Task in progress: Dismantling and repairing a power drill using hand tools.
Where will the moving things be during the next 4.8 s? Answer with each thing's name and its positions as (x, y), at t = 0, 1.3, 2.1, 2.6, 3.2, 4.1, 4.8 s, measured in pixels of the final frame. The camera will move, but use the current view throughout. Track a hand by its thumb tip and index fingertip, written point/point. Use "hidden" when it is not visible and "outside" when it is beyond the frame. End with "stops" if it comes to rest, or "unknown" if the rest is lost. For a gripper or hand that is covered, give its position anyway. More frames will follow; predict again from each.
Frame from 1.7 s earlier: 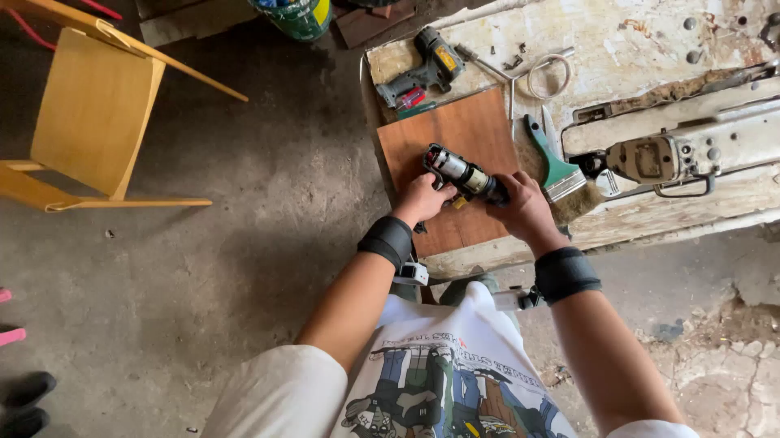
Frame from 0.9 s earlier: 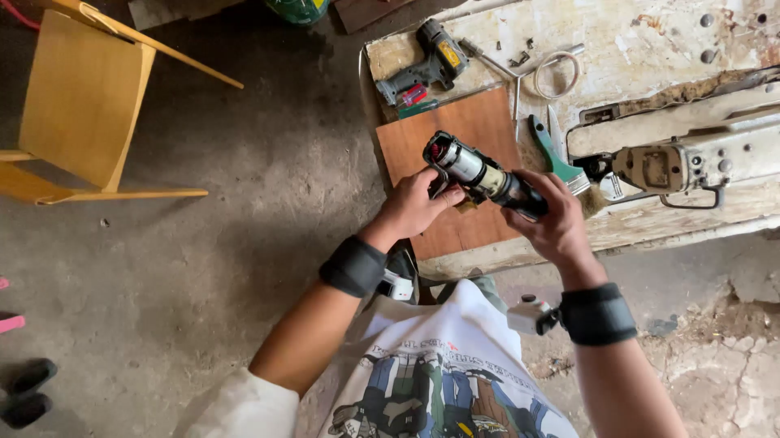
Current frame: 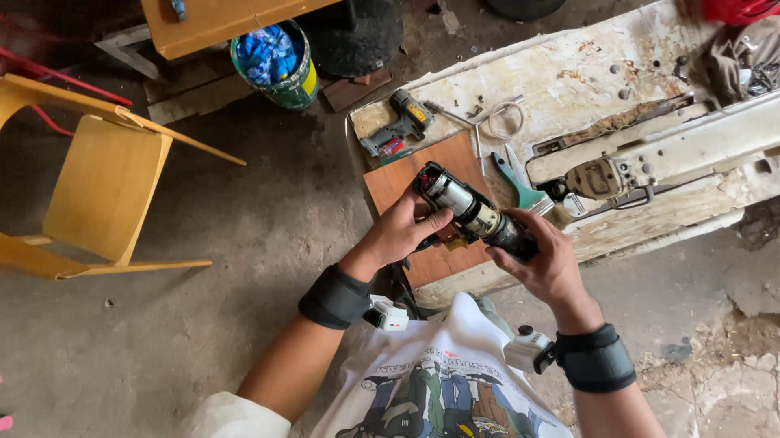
opened cordless drill with exposed motor: (473, 215) (495, 218) (475, 217) (444, 224) (457, 222) (464, 215) (460, 224)
left hand: (449, 215)/(448, 190) (489, 233)/(463, 162) (469, 209)/(455, 193) (437, 222)/(410, 208) (448, 215)/(419, 191) (447, 212)/(444, 192) (444, 210)/(448, 192)
right hand: (488, 252)/(504, 212) (506, 259)/(535, 220) (494, 244)/(507, 219) (459, 246)/(464, 220) (469, 242)/(476, 228) (468, 237)/(479, 211) (466, 253)/(467, 228)

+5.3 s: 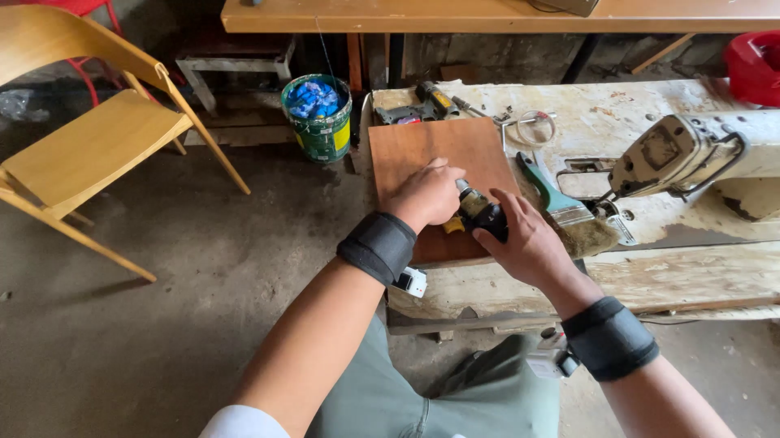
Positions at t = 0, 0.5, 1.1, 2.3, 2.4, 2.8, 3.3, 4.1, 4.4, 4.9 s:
opened cordless drill with exposed motor: (470, 204) (473, 205) (472, 202) (494, 227) (496, 225) (494, 251) (479, 245) (476, 246) stops
left hand: (454, 189)/(463, 173) (451, 189)/(463, 175) (467, 178)/(442, 181) (495, 250)/(451, 164) (498, 255)/(451, 169) (490, 280)/(453, 199) (479, 253)/(439, 209) (459, 230)/(442, 212) (459, 225)/(438, 213) (454, 215)/(435, 216)
right hand: (477, 232)/(494, 188) (478, 232)/(491, 199) (480, 232)/(492, 196) (504, 276)/(542, 229) (502, 276)/(543, 231) (505, 299)/(532, 258) (497, 284)/(518, 258) (491, 283)/(518, 253) (490, 285)/(524, 251) (500, 276)/(505, 244)

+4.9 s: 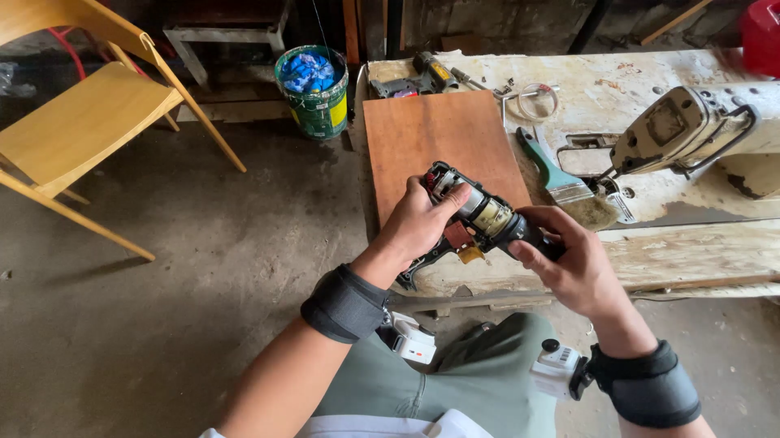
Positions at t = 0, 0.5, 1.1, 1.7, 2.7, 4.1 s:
opened cordless drill with exposed motor: (484, 214) (491, 210) (488, 209) (492, 213) (499, 217) (472, 173)
left hand: (466, 186)/(445, 188) (478, 192)/(447, 179) (474, 185)/(439, 193) (480, 188)/(443, 180) (493, 210)/(459, 182) (464, 152)/(435, 136)
right hand: (514, 249)/(519, 216) (516, 246)/(527, 213) (510, 245)/(524, 211) (530, 229)/(516, 221) (524, 247)/(527, 235) (497, 187)/(502, 162)

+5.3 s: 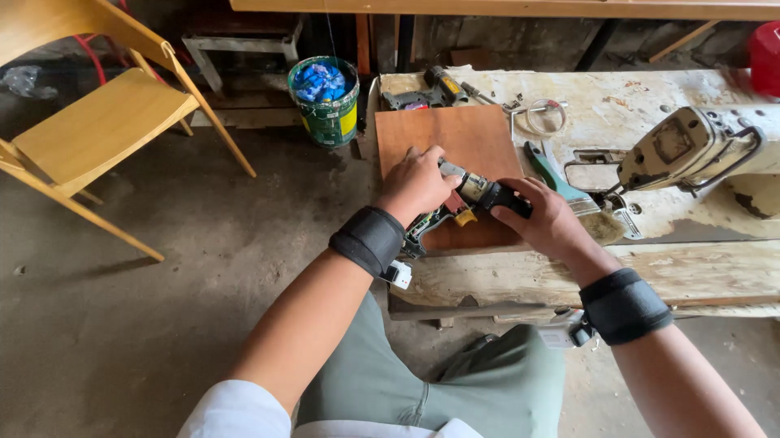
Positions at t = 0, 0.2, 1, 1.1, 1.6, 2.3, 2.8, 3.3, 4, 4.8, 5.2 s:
opened cordless drill with exposed motor: (469, 189) (469, 189) (471, 187) (467, 184) (458, 185) (452, 185) (452, 218) (454, 221) (454, 221) (447, 228) (447, 235)
gray drill housing half with yellow label: (435, 90) (435, 90) (435, 90) (435, 90) (435, 90) (435, 90) (435, 90) (427, 115) (430, 42) (406, 177) (400, 175)
left hand: (458, 178)/(442, 155) (458, 181)/(439, 151) (433, 218)/(418, 185) (434, 224)/(424, 188) (427, 235)/(417, 205) (423, 214)/(415, 206) (413, 198)/(402, 190) (412, 131)/(407, 120) (430, 74)/(414, 43) (376, 221)/(375, 190) (392, 225)/(373, 190)
right hand: (495, 212)/(501, 183) (497, 216)/(506, 177) (524, 238)/(532, 194) (496, 237)/(495, 199) (460, 232)/(442, 199) (459, 232)/(443, 197) (463, 253)/(437, 206) (572, 304)/(564, 251) (621, 334)/(620, 288) (474, 237)/(483, 209) (477, 235)/(488, 202)

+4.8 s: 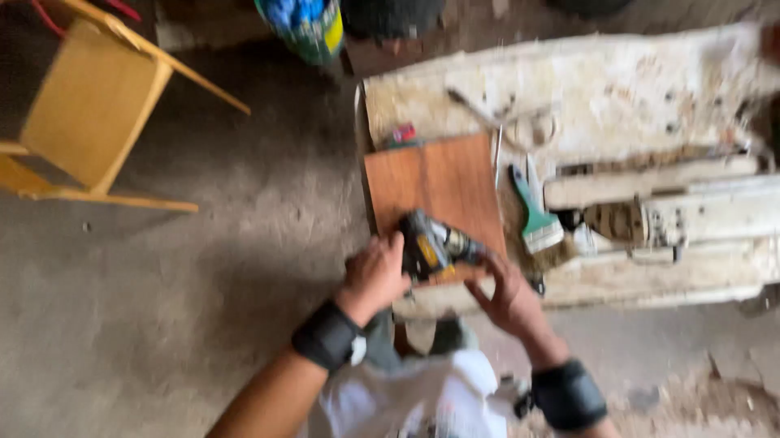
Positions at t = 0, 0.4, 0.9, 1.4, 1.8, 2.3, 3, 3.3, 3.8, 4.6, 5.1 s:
opened cordless drill with exposed motor: (453, 246) (453, 246) (453, 241) (451, 244) (449, 245) (439, 246) (436, 239) (437, 238) (439, 237) (437, 237) (435, 231)
left hand: (402, 272)/(398, 246) (414, 285)/(398, 260) (424, 267)/(407, 250) (425, 269)/(411, 253) (426, 271)/(409, 247) (415, 272)/(408, 261) (427, 273)/(412, 250) (422, 272)/(413, 250) (416, 260)/(412, 244) (418, 261)/(415, 250) (407, 267)/(391, 251)
right hand: (470, 288)/(480, 258) (473, 278)/(484, 249) (471, 265)/(471, 238) (470, 264)/(467, 240) (468, 264)/(467, 238) (441, 249)/(445, 231) (435, 245)/(440, 220) (443, 281)/(446, 217) (446, 268)/(442, 216) stops

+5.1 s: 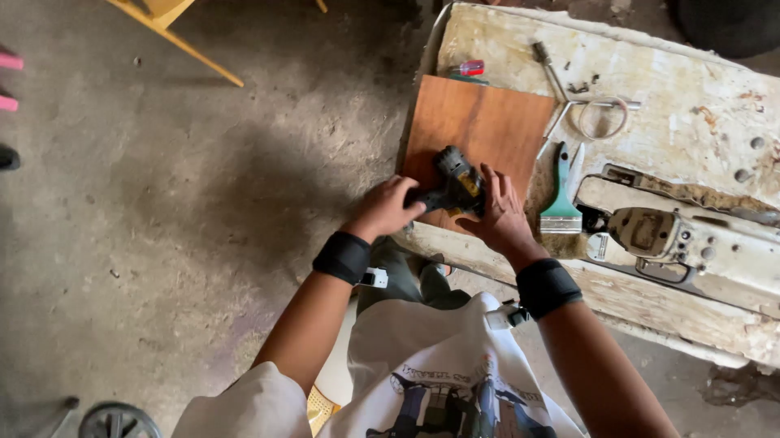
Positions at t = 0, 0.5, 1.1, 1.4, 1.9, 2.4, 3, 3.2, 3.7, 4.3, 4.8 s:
gray drill housing half with yellow label: (458, 180) (464, 182) (459, 193) (457, 196) (455, 201) (453, 193) stops
left hand: (422, 204)/(414, 184) (410, 212)/(403, 204) (410, 238)/(392, 208) (412, 244)/(394, 218) (412, 235)/(398, 226) (411, 227)/(393, 221) (406, 223)/(390, 214) (429, 221)/(411, 194) (441, 225)/(430, 205) (442, 220)/(433, 195) (441, 219)/(435, 194)
right hand: (459, 224)/(483, 165) (457, 219)/(482, 161) (458, 225)/(482, 169) (463, 233)/(484, 175) (461, 238)/(478, 182) (455, 236)/(473, 177) (456, 230)/(476, 173) (456, 229)/(479, 171) (453, 222)/(474, 171) (459, 185)/(471, 174) (456, 180)/(475, 168)

